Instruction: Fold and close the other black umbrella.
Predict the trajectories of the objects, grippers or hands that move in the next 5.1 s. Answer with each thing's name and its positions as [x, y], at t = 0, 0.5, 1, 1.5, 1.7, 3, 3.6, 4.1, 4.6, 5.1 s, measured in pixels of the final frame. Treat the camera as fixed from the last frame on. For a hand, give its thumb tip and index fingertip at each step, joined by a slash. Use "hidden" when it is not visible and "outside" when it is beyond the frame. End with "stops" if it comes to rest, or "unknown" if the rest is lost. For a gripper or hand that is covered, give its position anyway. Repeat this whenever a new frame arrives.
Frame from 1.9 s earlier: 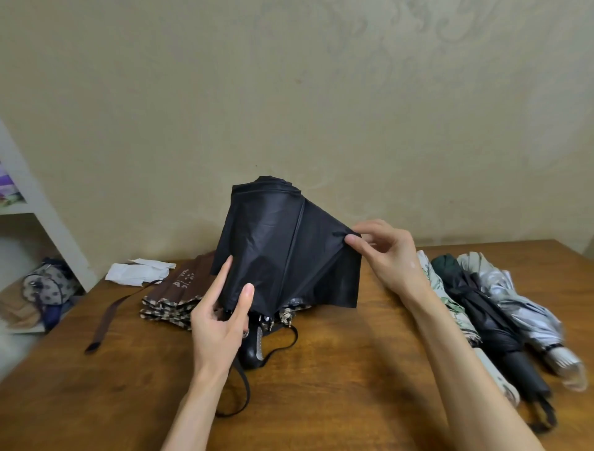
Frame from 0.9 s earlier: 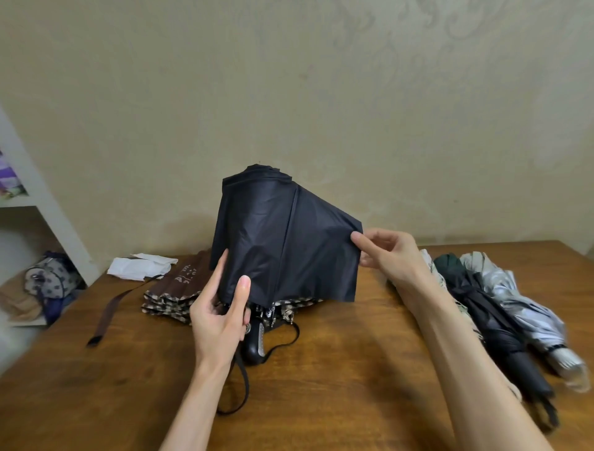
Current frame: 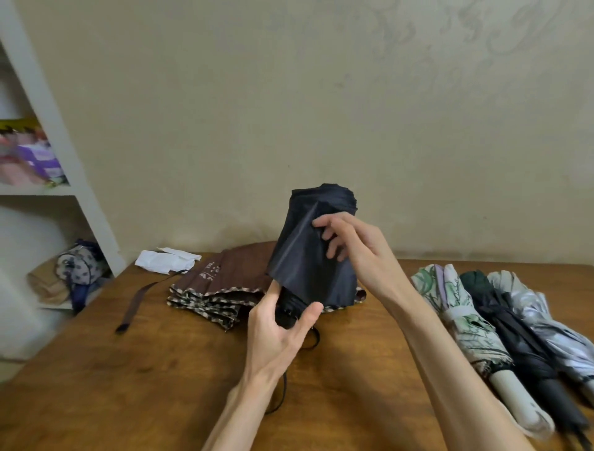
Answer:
black folding umbrella: [314, 253] [312, 249] [313, 252] [310, 248] [314, 248] [300, 244] [307, 253] [308, 254] [311, 254] [304, 249]
left hand: [314, 296]/[300, 270] [299, 288]/[297, 281] [308, 291]/[252, 247] [295, 287]/[286, 254] [300, 288]/[291, 253] [280, 282]/[265, 249] [286, 290]/[275, 253] [288, 290]/[277, 253] [288, 289]/[276, 253] [287, 286]/[271, 252]
right hand: [333, 222]/[315, 227] [327, 209]/[329, 201] [317, 198]/[326, 202] [316, 196]/[323, 203] [317, 195]/[320, 197] [370, 236]/[371, 229] [378, 248]/[374, 243] [369, 248]/[381, 255] [390, 240]/[392, 236] [367, 232]/[360, 240]

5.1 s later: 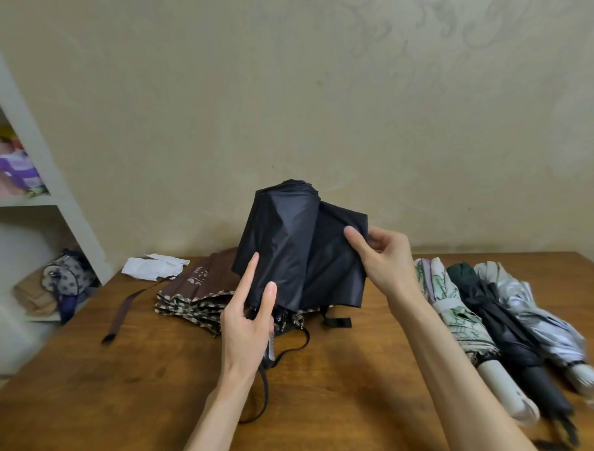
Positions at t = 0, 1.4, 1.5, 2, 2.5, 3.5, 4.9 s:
black folding umbrella: [288, 249] [301, 252] [303, 253] [312, 255] [302, 261] [296, 265] [288, 260]
left hand: [273, 288]/[255, 254] [282, 294]/[279, 261] [284, 293]/[278, 258] [327, 296]/[294, 254] [305, 289]/[274, 254] [294, 293]/[272, 257] [285, 286]/[262, 252]
right hand: [351, 229]/[344, 237] [308, 200]/[323, 191] [313, 201]/[325, 194] [321, 204]/[336, 199] [332, 205]/[337, 197] [352, 260]/[356, 255] [353, 238]/[353, 257]

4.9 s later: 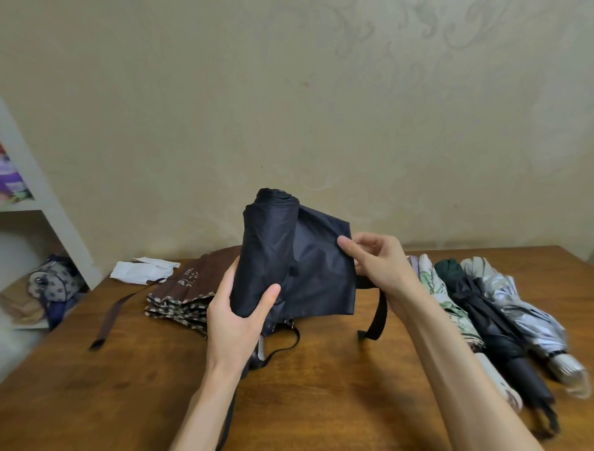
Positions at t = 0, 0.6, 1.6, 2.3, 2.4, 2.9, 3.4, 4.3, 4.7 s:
black folding umbrella: [277, 260] [286, 260] [314, 273] [298, 260] [290, 256] [289, 262] [292, 273] [295, 267] [299, 264]
left hand: [274, 286]/[250, 253] [286, 288]/[259, 249] [302, 307]/[274, 254] [298, 283]/[290, 265] [289, 280]/[282, 262] [290, 292]/[282, 263] [293, 288]/[290, 276] [292, 287]/[286, 266] [301, 289]/[283, 259]
right hand: [341, 237]/[342, 256] [316, 229]/[330, 197] [306, 222]/[315, 227] [329, 219]/[336, 195] [345, 226]/[351, 210] [298, 250]/[301, 263] [297, 261]/[275, 237] [286, 251]/[302, 237] [278, 267]/[305, 238]

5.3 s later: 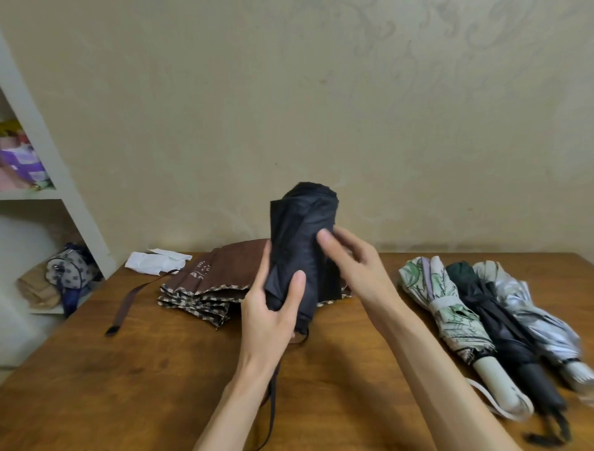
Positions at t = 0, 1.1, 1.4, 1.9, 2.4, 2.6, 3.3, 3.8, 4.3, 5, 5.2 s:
black folding umbrella: [303, 253] [302, 257] [302, 253] [278, 253] [259, 249] [254, 251] [250, 250] [257, 253] [252, 252] [254, 254] [256, 258]
left hand: [301, 275]/[271, 242] [311, 283]/[284, 235] [309, 245]/[279, 233] [296, 241]/[269, 233] [280, 230]/[254, 226] [269, 232]/[242, 227] [265, 229]/[243, 223] [277, 230]/[243, 222] [267, 236]/[240, 226] [261, 234]/[253, 232] [262, 234]/[251, 236]
right hand: [319, 235]/[319, 222] [296, 260]/[303, 243] [300, 256]/[308, 242] [286, 305]/[297, 247] [285, 298]/[285, 256] [276, 304]/[284, 255] [287, 291]/[284, 269] [298, 288]/[295, 267] [289, 299]/[295, 260] stops

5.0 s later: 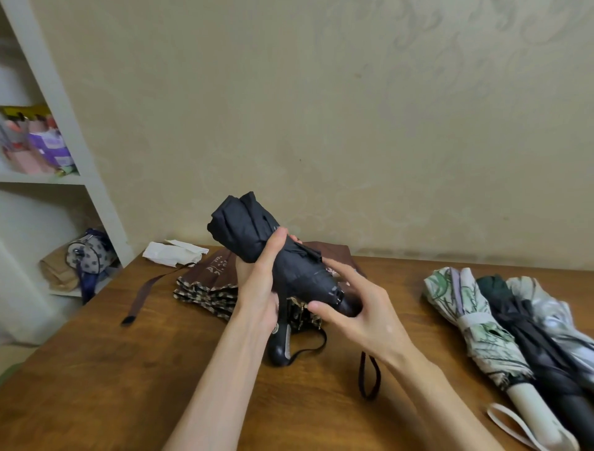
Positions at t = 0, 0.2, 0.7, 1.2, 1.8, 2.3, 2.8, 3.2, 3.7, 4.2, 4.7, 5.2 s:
black folding umbrella: [277, 254] [278, 259] [281, 262] [289, 269] [295, 269] [323, 273] [344, 262] [334, 265] [321, 254] [345, 260] [338, 259] [318, 252]
left hand: [285, 235]/[275, 231] [286, 234]/[272, 235] [284, 236]/[273, 235] [303, 238]/[278, 235] [309, 241]/[281, 232] [322, 255]/[315, 227] [360, 256]/[362, 262] [358, 267]/[347, 279] [341, 257]/[329, 262] [350, 273]/[353, 255] [343, 257]/[353, 258] [318, 251]/[327, 252]
right hand: [311, 304]/[321, 257] [311, 303]/[320, 261] [308, 310]/[317, 270] [332, 284]/[327, 254] [352, 260]/[349, 266] [338, 263]/[331, 262] [367, 253]/[349, 248] [374, 252]/[365, 260] [368, 252]/[363, 268] [363, 257]/[369, 275] [369, 249]/[369, 262] [369, 256]/[372, 274]

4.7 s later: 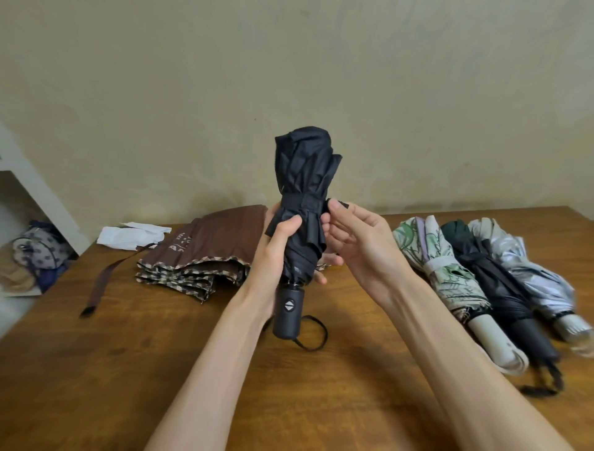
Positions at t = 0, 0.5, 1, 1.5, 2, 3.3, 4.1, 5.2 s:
black folding umbrella: [300, 219] [279, 214] [290, 219] [298, 215] [299, 211] [312, 227] [314, 228] [397, 277]
left hand: [304, 216]/[316, 217] [278, 213]/[289, 214] [294, 224]/[293, 210] [303, 227]/[294, 204] [304, 221]/[291, 198] [314, 227]/[318, 227] [314, 221]/[322, 216] [396, 272]/[375, 245]
right hand: [330, 205]/[331, 218] [332, 212]/[336, 230] [316, 216]/[317, 231] [320, 213]/[322, 228] [322, 208]/[327, 227] [321, 205]/[313, 231] [320, 210]/[319, 223] [381, 270]/[408, 266]

